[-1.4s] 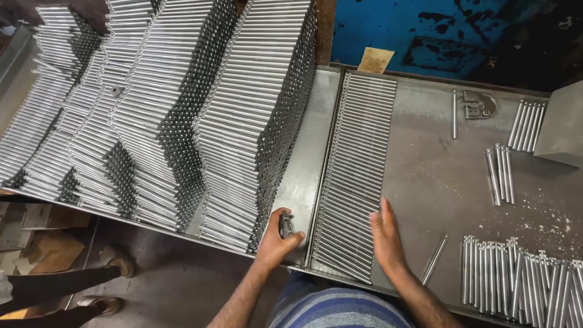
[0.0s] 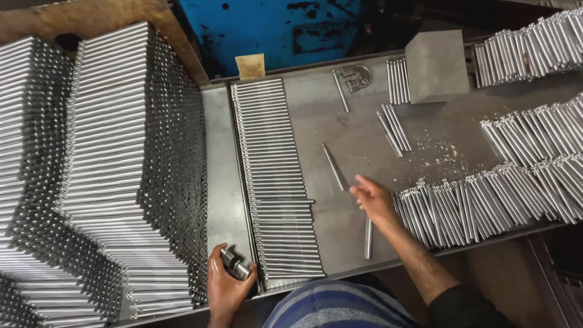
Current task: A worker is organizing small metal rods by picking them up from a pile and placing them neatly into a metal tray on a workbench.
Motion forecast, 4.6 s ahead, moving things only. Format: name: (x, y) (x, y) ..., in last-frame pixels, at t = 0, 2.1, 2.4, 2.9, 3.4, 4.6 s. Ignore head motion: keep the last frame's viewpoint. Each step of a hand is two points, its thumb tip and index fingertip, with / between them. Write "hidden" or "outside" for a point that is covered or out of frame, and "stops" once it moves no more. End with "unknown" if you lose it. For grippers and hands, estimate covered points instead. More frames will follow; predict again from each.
small metal snap gauge: (235, 264) (232, 258) (236, 261) (234, 263) (234, 264) (244, 275)
single steel rod: (333, 167) (333, 167) (325, 165) (280, 155) (276, 150) (345, 265)
left hand: (254, 267)/(226, 244) (244, 259)/(227, 239) (253, 263)/(231, 240) (252, 265)/(225, 244) (252, 264)/(225, 245) (260, 284)/(242, 254)
right hand: (352, 189)/(356, 180) (312, 132)/(317, 118) (323, 176)/(320, 171) (295, 204)/(275, 143) (294, 205)/(280, 133) (343, 288)/(335, 237)

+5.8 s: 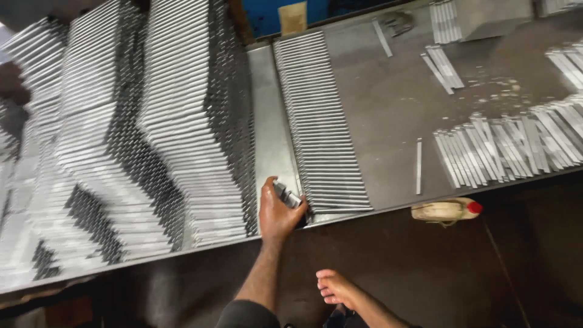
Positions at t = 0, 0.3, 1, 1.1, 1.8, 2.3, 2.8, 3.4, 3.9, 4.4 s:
small metal snap gauge: (287, 195) (292, 195) (289, 192) (287, 193) (281, 190) (328, 183) (318, 168) (312, 164) (307, 161) (303, 160)
handful of steel rods: hidden (455, 155) (438, 144) (430, 142) (412, 128) (390, 115) (330, 144) (321, 141) (313, 132) (309, 124)
left hand: (304, 198)/(277, 178) (308, 197)/(281, 177) (305, 195)/(285, 176) (303, 197)/(284, 177) (298, 192)/(270, 172) (333, 165)/(323, 164) (309, 150)/(319, 162) (304, 144)/(311, 156) (292, 129)/(302, 146) (287, 134)/(300, 149)
right hand: (320, 281)/(315, 276) (406, 210)/(394, 209) (417, 155)/(451, 150) (410, 150)/(445, 145) (407, 123)/(404, 116) (380, 132)/(373, 129) (335, 160)/(333, 162) (324, 161)/(323, 162) (318, 145)/(318, 145) (317, 133)/(312, 125)

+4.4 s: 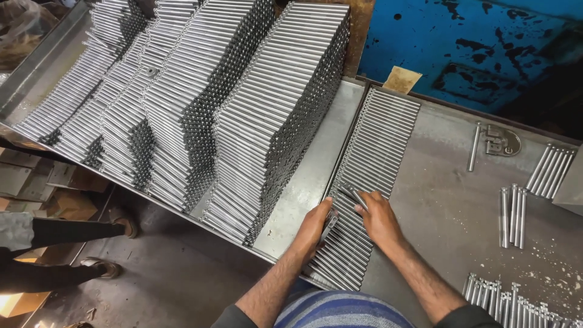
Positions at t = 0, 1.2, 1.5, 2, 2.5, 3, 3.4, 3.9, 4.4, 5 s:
small metal snap gauge: (329, 224) (335, 222) (328, 223) (331, 221) (297, 223) (296, 236) (295, 226) (294, 238) (296, 243) (292, 244)
handful of steel rods: (354, 198) (350, 211) (358, 195) (342, 205) hidden hidden hidden hidden hidden hidden
handful of steel rods: hidden hidden hidden hidden hidden hidden hidden (480, 296) (466, 288) (440, 287)
left hand: (330, 196)/(334, 209) (337, 200)/(344, 208) (332, 193)/(339, 208) (332, 191)/(340, 206) (309, 223)/(309, 210) (308, 247)/(296, 216) (316, 230)/(297, 211) (306, 247)/(293, 219) (309, 251)/(299, 219) (307, 253)/(294, 220)
right hand: (356, 207)/(358, 196) (344, 220)/(342, 226) (362, 202)/(359, 192) (348, 209)/(342, 206) (421, 228)/(396, 203) (371, 188)/(367, 165) (400, 134)/(413, 120) (432, 230)/(442, 218) (443, 302)/(460, 292) (434, 278)/(434, 284)

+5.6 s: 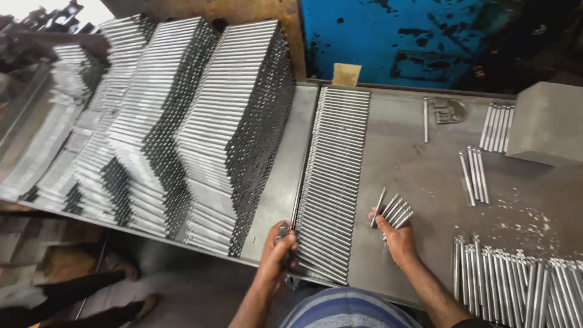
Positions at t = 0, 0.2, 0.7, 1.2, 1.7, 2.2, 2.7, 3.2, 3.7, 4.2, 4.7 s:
small metal snap gauge: (285, 244) (300, 247) (307, 242) (290, 247) (299, 244) (290, 245) (291, 244) (298, 239) (301, 237) (295, 237) (291, 242)
handful of steel rods: (393, 212) (353, 212) (330, 228) (317, 220) (323, 229) (313, 217) (319, 213) (319, 218) (312, 224) (310, 213) (315, 206)
left hand: (293, 237)/(290, 223) (293, 221)/(313, 232) (305, 223)/(316, 226) (284, 218)/(301, 231) (298, 227)/(309, 230) (286, 209)/(303, 226) (286, 215)/(298, 225) (297, 212)/(305, 222) (301, 212)/(310, 222) (290, 208)/(302, 219) (284, 211)/(302, 227)
right hand: (378, 217)/(374, 211) (350, 223)/(344, 215) (324, 242)/(322, 241) (328, 227)/(327, 218) (322, 250)/(318, 241) (321, 225)/(323, 217) (324, 223)/(323, 215) (317, 226)/(315, 222) (312, 233)/(313, 240) (319, 221)/(317, 215) (324, 213)/(322, 209)

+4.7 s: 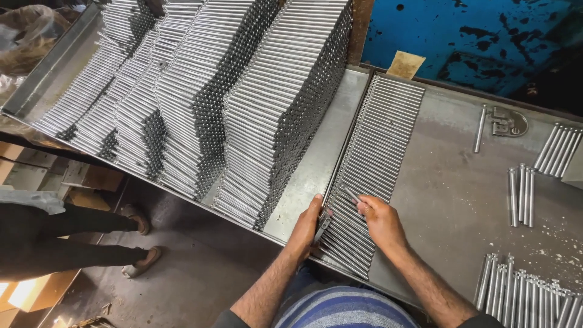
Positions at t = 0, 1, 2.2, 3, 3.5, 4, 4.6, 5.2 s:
small metal snap gauge: (322, 227) (303, 221) (301, 213) (303, 219) (303, 213) (315, 218) (332, 226) (328, 232)
handful of steel rods: hidden hidden hidden (498, 275) (477, 262) (455, 242) (398, 204) (369, 202)
left hand: (321, 195)/(334, 214) (313, 219)/(316, 207) (312, 222)/(300, 193) (317, 228)/(306, 198) (320, 220)/(308, 197) unknown
right hand: (360, 204)/(357, 200) (455, 204)/(467, 189) (372, 150)/(407, 132) (455, 258)/(487, 253) (454, 255)/(485, 276) (450, 232)/(449, 224) (392, 213)/(389, 208) (368, 213)/(367, 217)

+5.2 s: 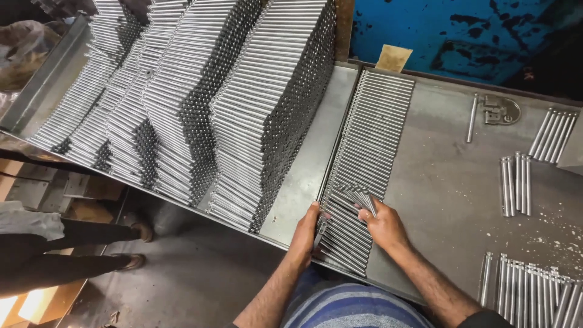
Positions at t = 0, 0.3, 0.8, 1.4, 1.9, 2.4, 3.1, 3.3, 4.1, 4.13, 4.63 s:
small metal snap gauge: (320, 232) (332, 226) (332, 236) (334, 234) (317, 233) (316, 232) (316, 224) (321, 222) (326, 220) (327, 220) (294, 225)
handful of steel rods: (359, 200) (356, 214) (472, 176) (357, 222) (343, 206) (345, 207) (350, 197) (340, 201) (338, 217) (339, 217) hidden
left hand: (319, 203)/(330, 215) (335, 216)/(338, 210) (328, 206)/(346, 224) (336, 213)/(346, 217) (317, 201)/(331, 217) (312, 200)/(329, 214) (314, 195)/(327, 209) (321, 193)/(333, 206) (323, 202)/(337, 205) (323, 202)/(338, 206) (289, 196)/(312, 211)
right hand: (359, 211)/(359, 215) (352, 228)/(348, 229) (463, 192)/(464, 188) (349, 234)/(348, 238) (354, 219)/(348, 205) (355, 216)/(351, 206) (354, 204)/(352, 191) (350, 213)/(345, 197) (338, 220)/(334, 223) (338, 219)/(335, 225) (359, 204)/(346, 186)

